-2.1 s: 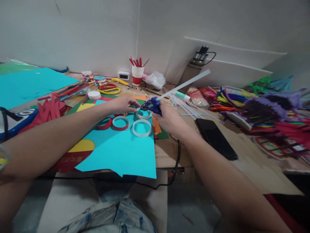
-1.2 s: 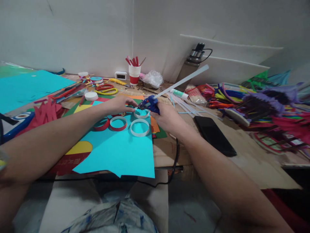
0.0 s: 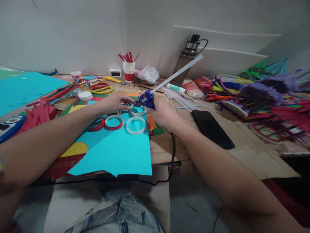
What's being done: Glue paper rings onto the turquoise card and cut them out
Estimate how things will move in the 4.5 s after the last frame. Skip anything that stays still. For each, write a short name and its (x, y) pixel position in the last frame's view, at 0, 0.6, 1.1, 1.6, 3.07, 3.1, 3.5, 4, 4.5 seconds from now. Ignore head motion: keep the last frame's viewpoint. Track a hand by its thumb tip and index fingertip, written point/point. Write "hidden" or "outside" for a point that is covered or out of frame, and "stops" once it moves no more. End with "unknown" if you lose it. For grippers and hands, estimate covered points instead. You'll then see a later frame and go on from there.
left hand: (132, 109)/(134, 105) (131, 108)/(133, 104) (132, 108)/(133, 104) (131, 108)/(133, 104) (137, 122)/(134, 122) (139, 128)/(136, 127) (100, 90)/(100, 90) (92, 102)/(101, 102) (92, 105)/(95, 103)

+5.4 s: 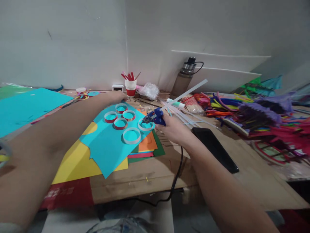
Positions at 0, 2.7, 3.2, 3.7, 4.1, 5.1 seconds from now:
blue hot glue gun: (156, 116) (156, 122) (157, 121) (158, 121) (162, 120) (159, 119)
turquoise card with paper rings: (118, 134) (112, 137) (115, 137) (115, 135) (121, 125) (122, 122)
left hand: (121, 101)/(124, 103) (100, 128)/(96, 126) (101, 130)/(96, 129) (103, 131)/(99, 123) (105, 118)/(103, 116) (135, 133)/(137, 131)
right hand: (156, 124)/(154, 121) (156, 131)/(154, 129) (157, 131)/(153, 126) (159, 130)/(156, 127) (161, 129)/(158, 126) (158, 127)/(157, 125)

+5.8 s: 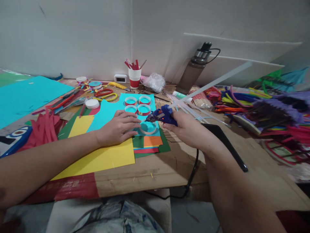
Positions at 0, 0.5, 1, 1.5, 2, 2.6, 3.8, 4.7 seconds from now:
right hand: (163, 122)/(165, 123) (162, 123)/(164, 124) (161, 124)/(162, 124) (159, 125)/(161, 124) (161, 124)/(162, 123) (161, 125)/(160, 123) (163, 124)/(162, 122) (160, 126)/(157, 121)

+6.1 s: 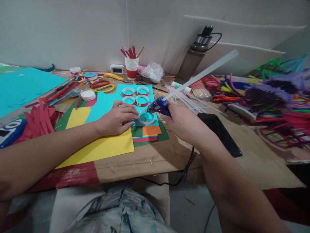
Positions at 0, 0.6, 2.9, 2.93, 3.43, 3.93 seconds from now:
left hand: (135, 122)/(140, 121) (135, 121)/(140, 120) (134, 121)/(142, 114) (134, 121)/(142, 114) (135, 121)/(142, 112) (135, 120)/(141, 106)

